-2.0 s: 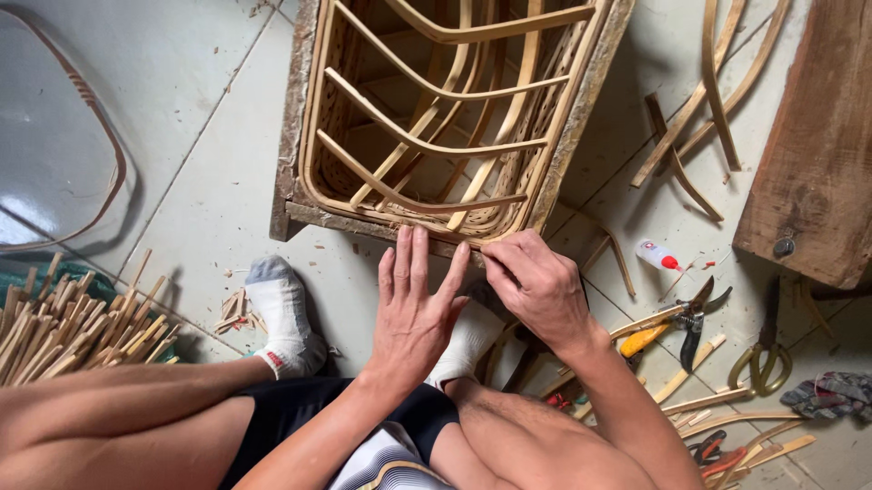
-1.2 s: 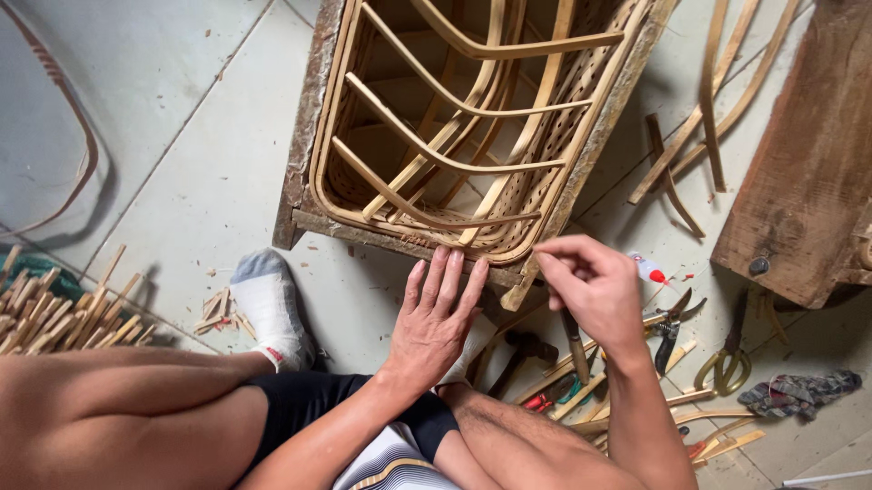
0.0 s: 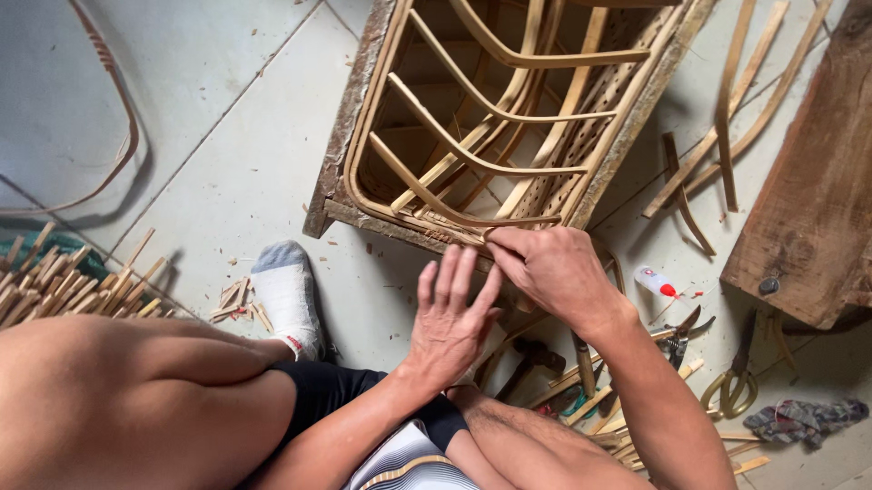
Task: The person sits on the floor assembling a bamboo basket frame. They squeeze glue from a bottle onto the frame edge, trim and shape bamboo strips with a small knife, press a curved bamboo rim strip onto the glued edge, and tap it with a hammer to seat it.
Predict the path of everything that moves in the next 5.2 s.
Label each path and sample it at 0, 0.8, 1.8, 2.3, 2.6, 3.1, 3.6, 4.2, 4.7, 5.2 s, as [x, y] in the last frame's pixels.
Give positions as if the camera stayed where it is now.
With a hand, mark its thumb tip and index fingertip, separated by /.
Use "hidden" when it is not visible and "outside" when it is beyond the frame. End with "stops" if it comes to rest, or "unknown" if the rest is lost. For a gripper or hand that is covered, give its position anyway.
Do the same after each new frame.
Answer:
small glue bottle with red cap: [654, 282] [654, 282] [654, 282] [654, 282] [654, 282] [654, 282] [654, 282] [654, 282] [650, 285] [642, 305]
left hand: [493, 310]/[497, 268] [471, 297]/[493, 265] [479, 301]/[501, 265] [474, 299]/[494, 268] [475, 297]/[496, 265] [445, 276]/[463, 254] [448, 265]/[462, 249] [470, 304]/[483, 267] [467, 297]/[481, 262] [479, 300]/[498, 267]
right hand: [494, 249]/[494, 239] [493, 255]/[490, 238] [534, 272]/[535, 254] [507, 270]/[507, 267] [507, 268]/[503, 257] [502, 268]/[499, 261] [500, 268]/[494, 262] [530, 288]/[530, 274] [642, 265]/[693, 271] [620, 304]/[651, 289]

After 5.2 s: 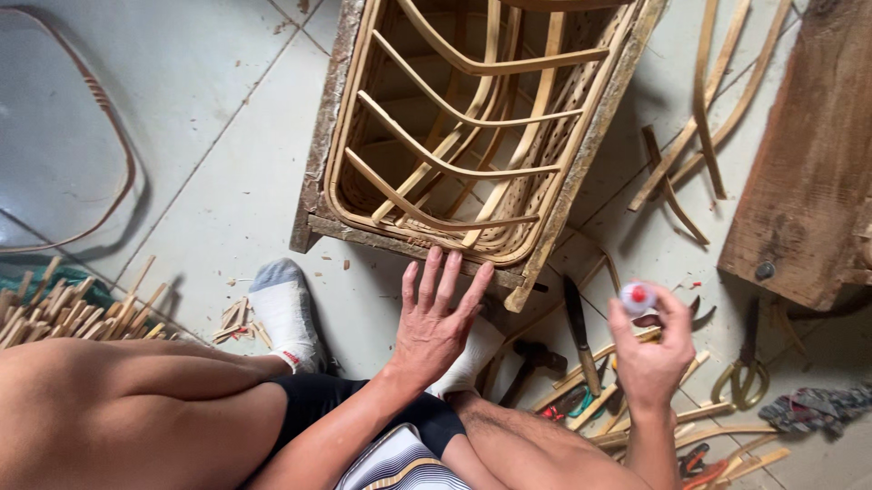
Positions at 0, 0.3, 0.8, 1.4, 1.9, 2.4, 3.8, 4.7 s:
small glue bottle with red cap: [636, 298] [568, 304] [560, 295] [568, 296] [581, 298] [574, 299] [560, 288] [547, 301]
left hand: [474, 304]/[490, 270] [482, 308]/[495, 272] [489, 311]/[500, 272] [497, 314]/[509, 275] [494, 314]/[508, 275] [493, 313]/[509, 275] [491, 314]/[503, 276] [493, 315]/[503, 279]
right hand: [616, 299]/[645, 282] [563, 321]/[583, 283] [564, 313]/[573, 274] [577, 318]/[585, 277] [587, 318]/[596, 280] [580, 314]/[587, 278] [561, 306]/[572, 268] [548, 312]/[558, 281]

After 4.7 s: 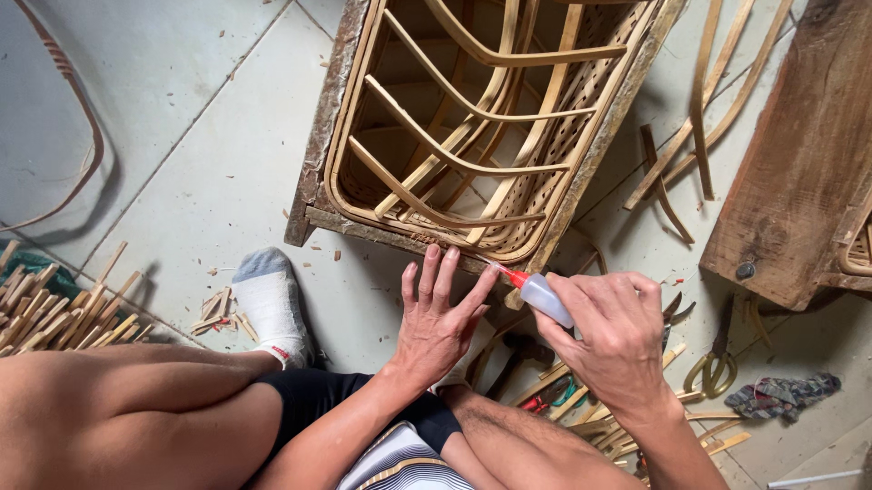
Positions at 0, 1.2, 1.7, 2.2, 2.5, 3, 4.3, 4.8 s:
small glue bottle with red cap: [542, 297] [552, 297] [565, 288] [644, 272] [617, 247] [616, 241] [634, 248] [634, 248]
left hand: [481, 307]/[493, 272] [479, 307]/[492, 269] [477, 305]/[493, 267] [460, 301]/[478, 264] [445, 298]/[454, 266] [413, 243]/[419, 221] [442, 249]/[434, 263] [437, 228]/[419, 254]
right hand: [540, 307]/[552, 277] [552, 309]/[563, 279] [568, 303]/[575, 268] [632, 271]/[649, 260] [609, 240]/[628, 233] [612, 240]/[645, 231] [465, 252]/[466, 244] [549, 252]/[546, 240]

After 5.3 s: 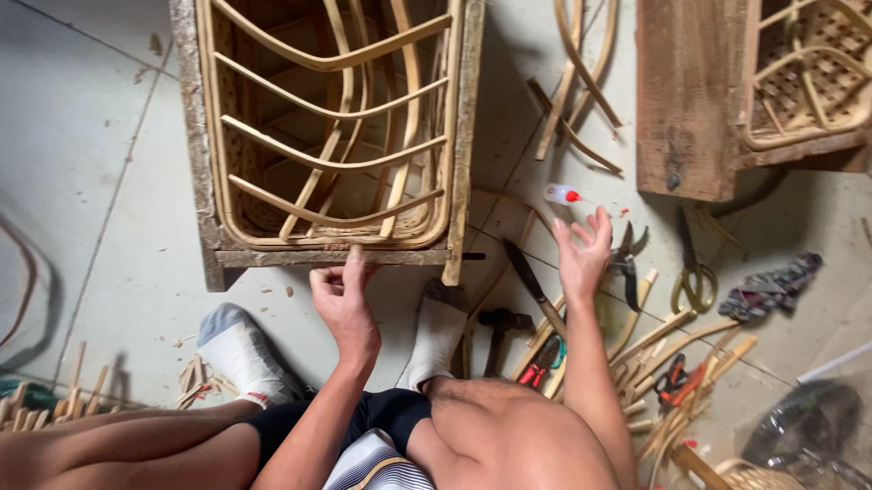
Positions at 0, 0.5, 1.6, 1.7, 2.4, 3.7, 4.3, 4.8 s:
small glue bottle with red cap: [561, 195] [531, 235] [449, 247] [447, 248] [484, 242] [492, 239] [451, 244] [431, 240]
left hand: [355, 254]/[353, 271] [365, 253]/[361, 274] [385, 243]/[382, 267] [385, 242]/[381, 267] [390, 245]/[389, 267] [422, 252]/[408, 261] [396, 245]/[399, 265] [394, 249]/[395, 262]
right hand: [560, 204]/[609, 187] [519, 239]/[536, 214] [464, 263]/[457, 227] [463, 262]/[455, 226] [500, 259]/[495, 221] [514, 252]/[507, 219] [475, 257]/[467, 224] [462, 257]/[455, 216]

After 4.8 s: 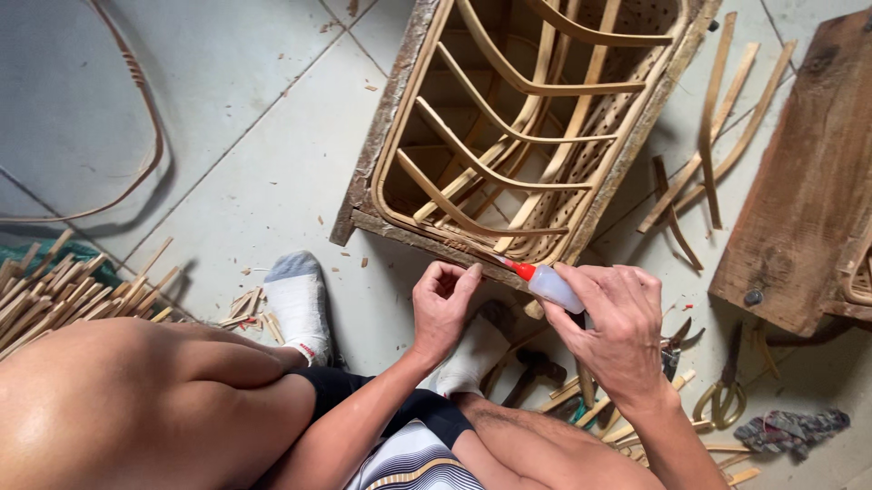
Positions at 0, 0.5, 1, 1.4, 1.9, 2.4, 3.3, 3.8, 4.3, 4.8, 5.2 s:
small glue bottle with red cap: [552, 286] [490, 266] [669, 309] [608, 312] [648, 270] [628, 261] [648, 269] stops
dark metal hammer: [535, 372] [535, 372] [535, 372] [535, 372] [535, 372] [535, 372] [539, 374] [581, 389] [511, 283] [510, 273] [492, 261]
left hand: [472, 267]/[466, 279] [403, 223]/[410, 256] [382, 231]/[386, 259] [355, 197]/[336, 160] [349, 218]/[347, 197] [229, 425]/[248, 393] [398, 262]/[432, 252] [433, 257]/[430, 204] [443, 226]/[421, 157] [449, 220]/[424, 155] [442, 208]/[425, 155]
right hand: [548, 303]/[561, 266] [497, 286]/[509, 246] [639, 308]/[656, 294] [587, 310]/[597, 293] [630, 255]/[652, 252] [608, 259]/[632, 253] [524, 366]/[556, 362] [555, 402]/[568, 390] [524, 329]/[534, 295] [521, 321]/[529, 286] [510, 309]/[515, 269]

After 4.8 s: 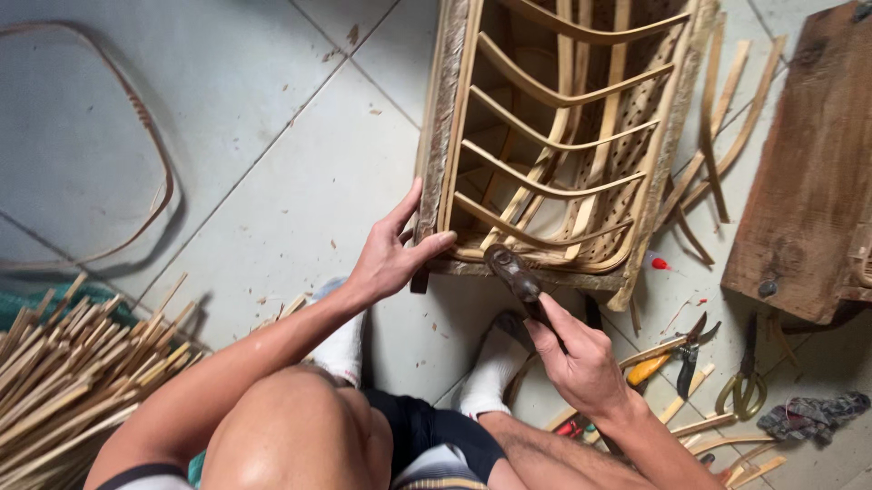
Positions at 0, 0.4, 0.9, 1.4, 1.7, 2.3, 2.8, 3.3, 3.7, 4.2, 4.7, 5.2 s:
dark metal hammer: [519, 280] [502, 270] [537, 308] [553, 374] [551, 365] stops
knife with dark blade and wooden handle: [593, 312] [593, 312] [593, 312] [593, 312] [593, 312] [593, 312] [678, 361] [781, 395] [825, 452] [728, 431] [785, 469] [697, 376]
thin bamboo rim hoop: [142, 114] [142, 114] [142, 114] [142, 114] [142, 114] [140, 72] [542, 250] [566, 273] [494, 308] [485, 299] [605, 114] [636, 206]
left hand: [452, 231]/[422, 169] [445, 220]/[424, 169] [437, 235]/[424, 178] [420, 281]/[466, 261] [400, 277]/[411, 236] [170, 138]/[175, 116] [383, 226]/[412, 216] [422, 246]/[466, 228] [347, 249]/[413, 239] [373, 258]/[437, 228] [453, 171]/[489, 158] [526, 256]/[540, 242]
right hand: [531, 326]/[537, 290] [520, 316]/[523, 275] [546, 344]/[553, 311] [526, 388]/[550, 373] [520, 365]/[547, 354] [617, 355]/[620, 345] [610, 318]/[619, 304] [668, 353]/[671, 342] [649, 339]/[621, 323] [586, 313]/[550, 299] [595, 347]/[552, 309] [593, 235]/[550, 222]

